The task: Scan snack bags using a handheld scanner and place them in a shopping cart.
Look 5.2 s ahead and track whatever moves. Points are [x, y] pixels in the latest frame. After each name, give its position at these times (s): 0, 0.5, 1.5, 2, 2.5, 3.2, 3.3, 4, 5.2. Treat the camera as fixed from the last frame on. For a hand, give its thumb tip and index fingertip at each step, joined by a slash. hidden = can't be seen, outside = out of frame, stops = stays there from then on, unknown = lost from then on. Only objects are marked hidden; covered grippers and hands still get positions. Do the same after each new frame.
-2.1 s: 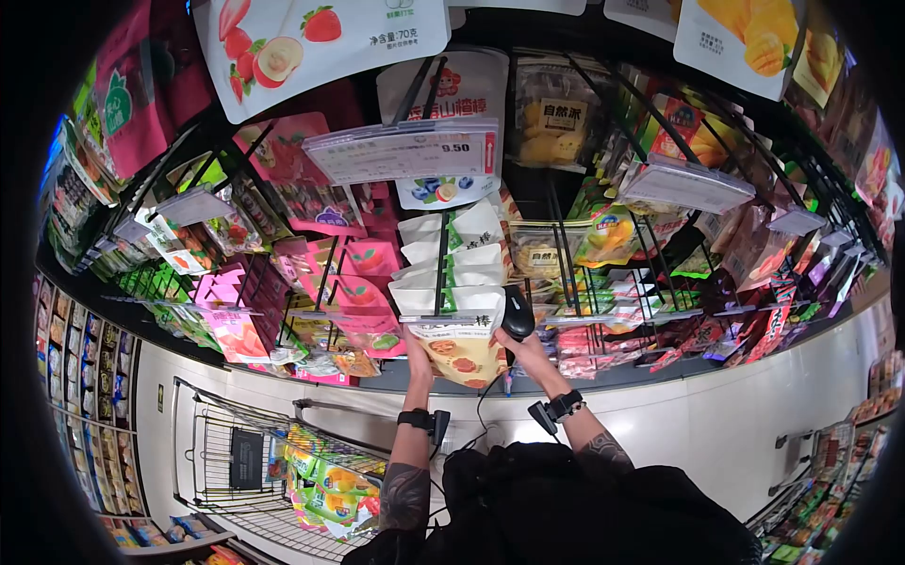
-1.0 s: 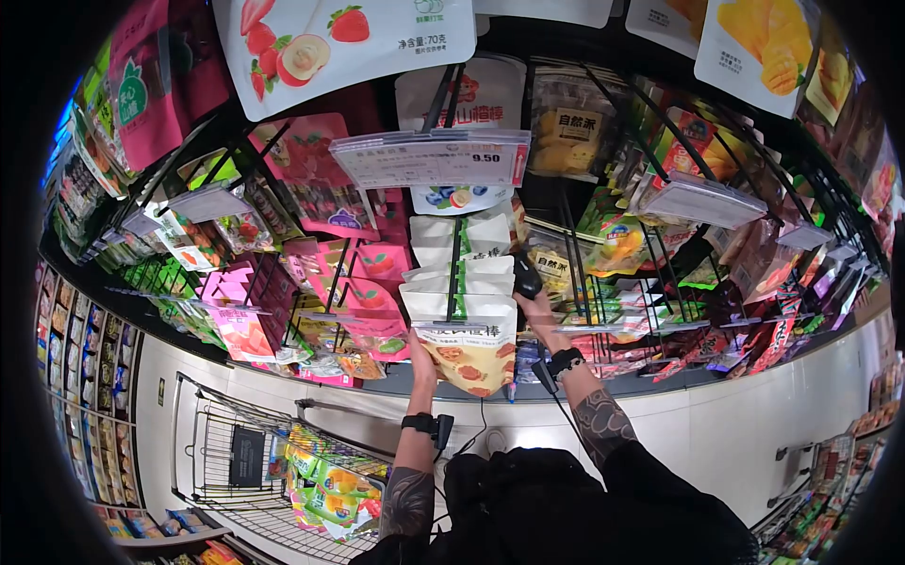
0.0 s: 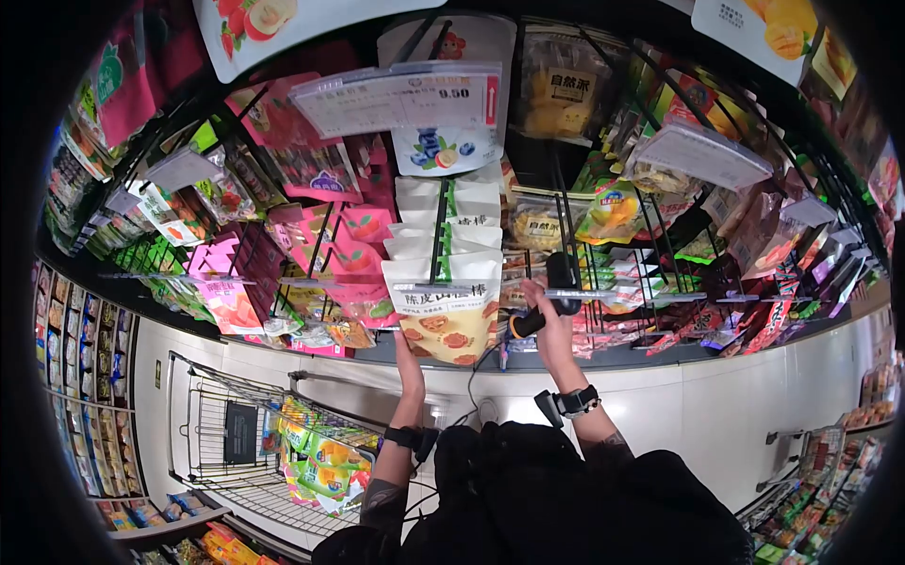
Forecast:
black handheld barcode scanner: [561, 287] [525, 368] [428, 495] [462, 503] [480, 511] [624, 455] [658, 450] [697, 464] [694, 349]
green dried mango bag: hidden hidden [325, 487] [343, 485] [345, 485] [445, 458] [506, 457] [631, 474] [655, 334]
left hand: [394, 334]/[410, 322] [380, 414]/[387, 405] [383, 512]/[383, 514] [363, 469]/[369, 467] [361, 458]/[359, 457] [406, 511]/[398, 499] [463, 499]/[456, 483] [624, 417]/[623, 398] [632, 332]/[624, 320]
right hand: [540, 294]/[539, 277] [508, 381]/[508, 378] [426, 517]/[434, 507] [454, 525]/[468, 507] [473, 535]/[491, 506] [622, 476]/[619, 469] [655, 468]/[647, 466] [694, 485]/[691, 478] [689, 363]/[681, 349]

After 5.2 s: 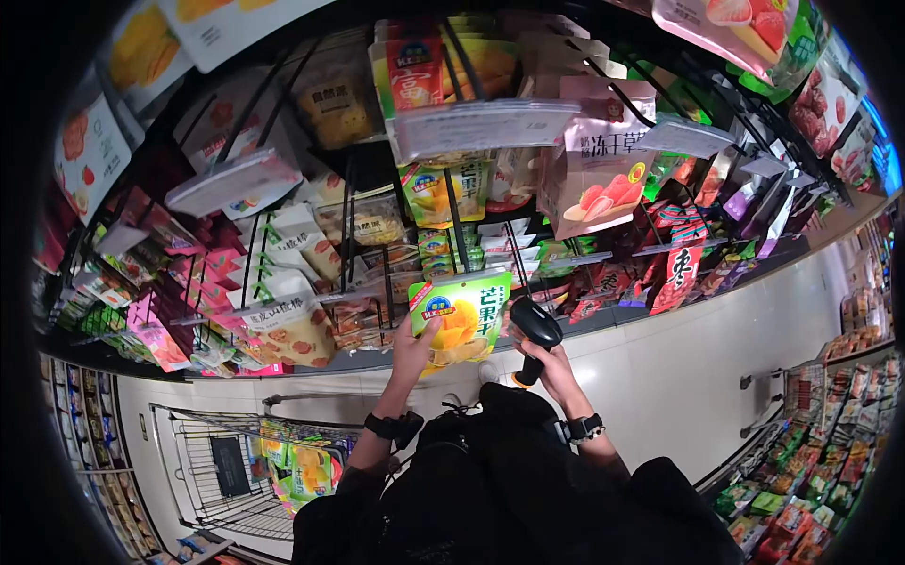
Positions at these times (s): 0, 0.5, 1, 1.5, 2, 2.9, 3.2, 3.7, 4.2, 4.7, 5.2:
black handheld barcode scanner: [534, 326] [549, 299] [538, 292] [536, 288] [536, 291] [544, 301] [540, 303] [510, 340] [462, 423] [453, 447] [451, 455]
green dried mango bag: [460, 319] [468, 297] [461, 299] [460, 296] [459, 303] [454, 238] [453, 198] [441, 199] stops
left hand: [438, 320]/[435, 308] [438, 304]/[435, 292] [432, 302]/[429, 293] [432, 297]/[426, 288] [433, 301]/[430, 291] [430, 220]/[427, 218] [439, 212]/[430, 209] [402, 320]/[405, 317] [359, 484]/[345, 485] [375, 493]/[372, 490] [376, 504]/[379, 504]
right hand: [525, 344]/[520, 328] [544, 313]/[534, 301] [535, 307]/[524, 296] [532, 301]/[522, 294] [530, 305]/[520, 297] [540, 317]/[530, 308] [536, 319]/[526, 312] [513, 358]/[504, 355] [467, 438]/[459, 434] [456, 463]/[451, 455] [453, 470]/[449, 464]

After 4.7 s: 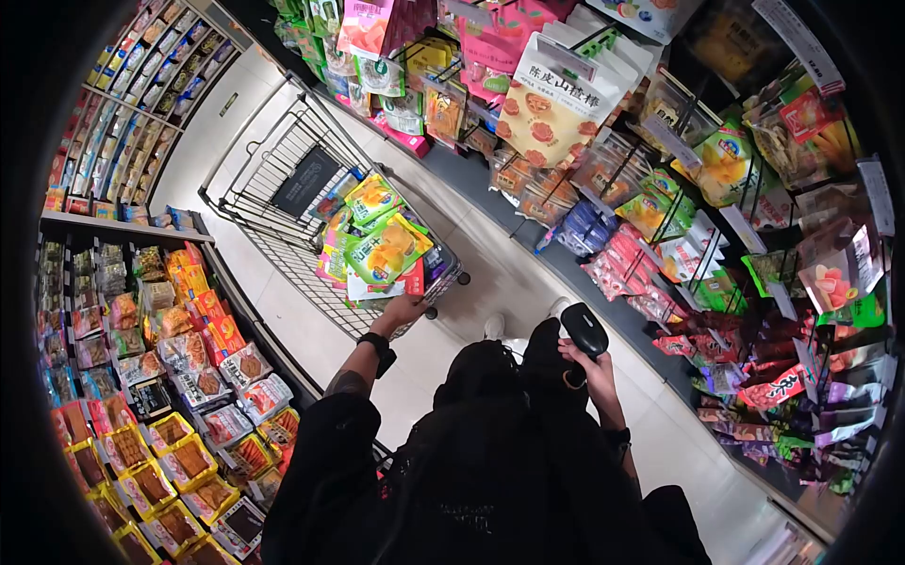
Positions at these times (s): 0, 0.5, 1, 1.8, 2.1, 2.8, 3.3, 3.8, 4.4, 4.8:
black handheld barcode scanner: [583, 332] [573, 336] [577, 344] [669, 350] [689, 389] [731, 368] [734, 314] [746, 280] [756, 278] [758, 276]
green dried mango bag: [387, 250] [387, 250] [436, 279] [506, 327] [578, 352] [682, 295] [687, 269] [701, 238] [710, 231] [711, 233]
left hand: [428, 304]/[422, 300] [406, 315]/[407, 317] [420, 305]/[413, 298] [527, 264]/[516, 256] [670, 322]/[662, 309] [708, 298]/[709, 286] [705, 259]/[697, 245] [713, 229]/[707, 217] [713, 210]/[705, 209] [718, 209]/[713, 207]
right hand: [573, 347]/[568, 337] [561, 350]/[556, 342] [564, 363]/[565, 361] [662, 382]/[656, 365] [684, 419]/[677, 402] [716, 384]/[738, 341] [724, 322]/[720, 298] [742, 280]/[737, 267] [750, 282]/[746, 265] [749, 278]/[751, 265]

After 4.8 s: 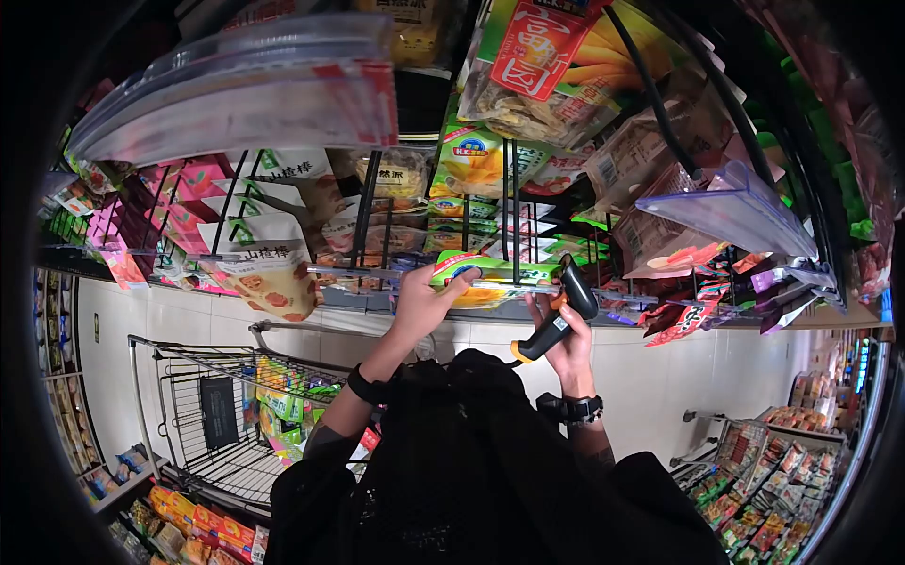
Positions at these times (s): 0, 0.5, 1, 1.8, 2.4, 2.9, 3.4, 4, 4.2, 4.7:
black handheld barcode scanner: [573, 295] [571, 293] [569, 313] [568, 368] [512, 419] [451, 452] [430, 464] [422, 462] [408, 462] [433, 434]
green dried mango bag: [491, 281] [490, 278] [489, 220] [487, 174] stops
green dried mango bag: [277, 388] [277, 388] [277, 388] [277, 388] [277, 388] [277, 388] [277, 388] [270, 389] [272, 405] [261, 473]
left hand: [470, 275]/[468, 268] [471, 274]/[463, 267] [472, 203]/[466, 200] [476, 188]/[440, 171] [365, 413]/[363, 403] [303, 445]/[301, 440] [282, 417]/[289, 412] [272, 409]/[274, 407] [261, 420]/[266, 417] [250, 487]/[252, 484]
right hand: [560, 308]/[559, 284] [562, 308]/[557, 277] [557, 320]/[550, 297] [556, 385]/[546, 370] [513, 442]/[506, 432] [459, 471]/[453, 460] [431, 486]/[431, 472] [421, 485]/[424, 474] [410, 487]/[409, 476] [432, 457]/[429, 451]

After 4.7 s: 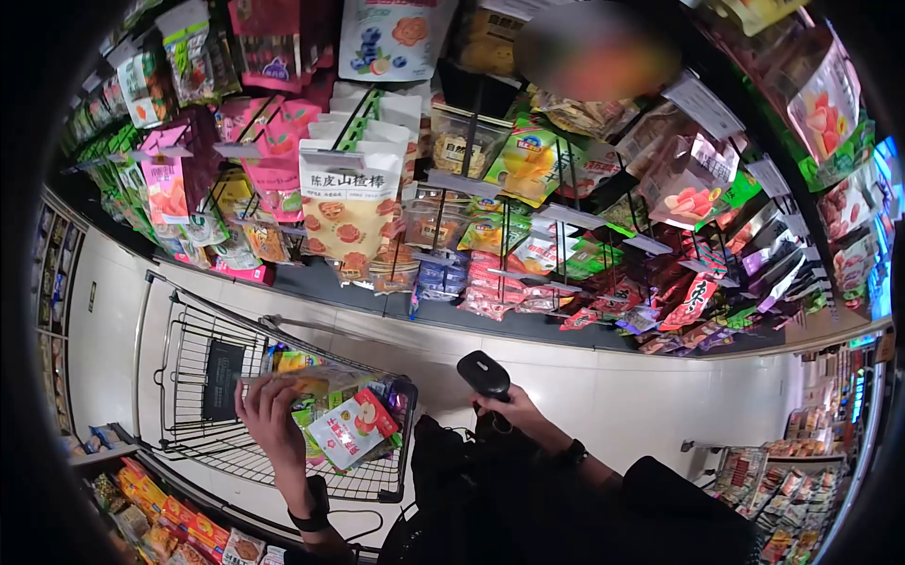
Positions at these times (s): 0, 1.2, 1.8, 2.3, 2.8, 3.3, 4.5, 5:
black handheld barcode scanner: [484, 376] [645, 313] [605, 314] [593, 299] [573, 319] [571, 304] [566, 312] [572, 358]
green dried mango bag: [304, 380] [587, 264] [580, 277] [535, 293] [537, 260] [545, 248] [537, 198] [539, 166]
left hand: [284, 397]/[290, 390] [584, 269]/[595, 260] [596, 252]/[597, 235] [520, 276]/[516, 276] [527, 243]/[521, 242] [535, 231]/[528, 228] [532, 177]/[522, 171] [528, 160]/[501, 154]
right hand: [482, 400]/[476, 396] [654, 337]/[641, 304] [607, 337]/[602, 298] [594, 323]/[584, 297] [571, 340]/[571, 338] [569, 323]/[568, 321] [566, 333]/[565, 323] [571, 377]/[570, 365]

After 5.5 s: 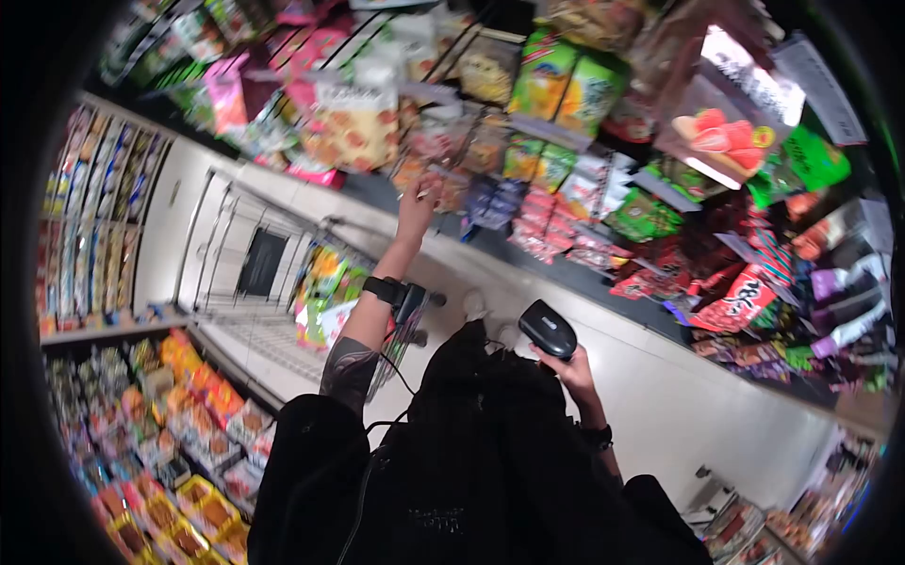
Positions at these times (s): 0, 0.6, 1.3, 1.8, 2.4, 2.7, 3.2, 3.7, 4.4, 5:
black handheld barcode scanner: [547, 331] [496, 344] [438, 361] [428, 365] [429, 364] [404, 340] [342, 302] [445, 255] [551, 228] [608, 225]
green dried mango bag: [327, 267] [327, 267] [327, 267] [327, 267] [305, 268] [278, 270] [272, 241] [332, 200] [441, 237] [526, 209]
left hand: [439, 182]/[436, 176] [312, 341]/[311, 340] [330, 298]/[325, 292] [337, 292]/[333, 289] [305, 282]/[304, 282] [259, 272]/[257, 270] [208, 264]/[209, 261] [242, 216]/[241, 213] [461, 134]/[461, 140] [442, 171]/[491, 179]
right hand: [538, 353]/[538, 340] [491, 366]/[491, 357] [425, 382]/[437, 365] [416, 385]/[428, 370] [415, 385]/[430, 370] [396, 363]/[409, 352] [341, 332]/[348, 315] [448, 289]/[452, 266] [545, 264]/[534, 210] [593, 240]/[591, 217]

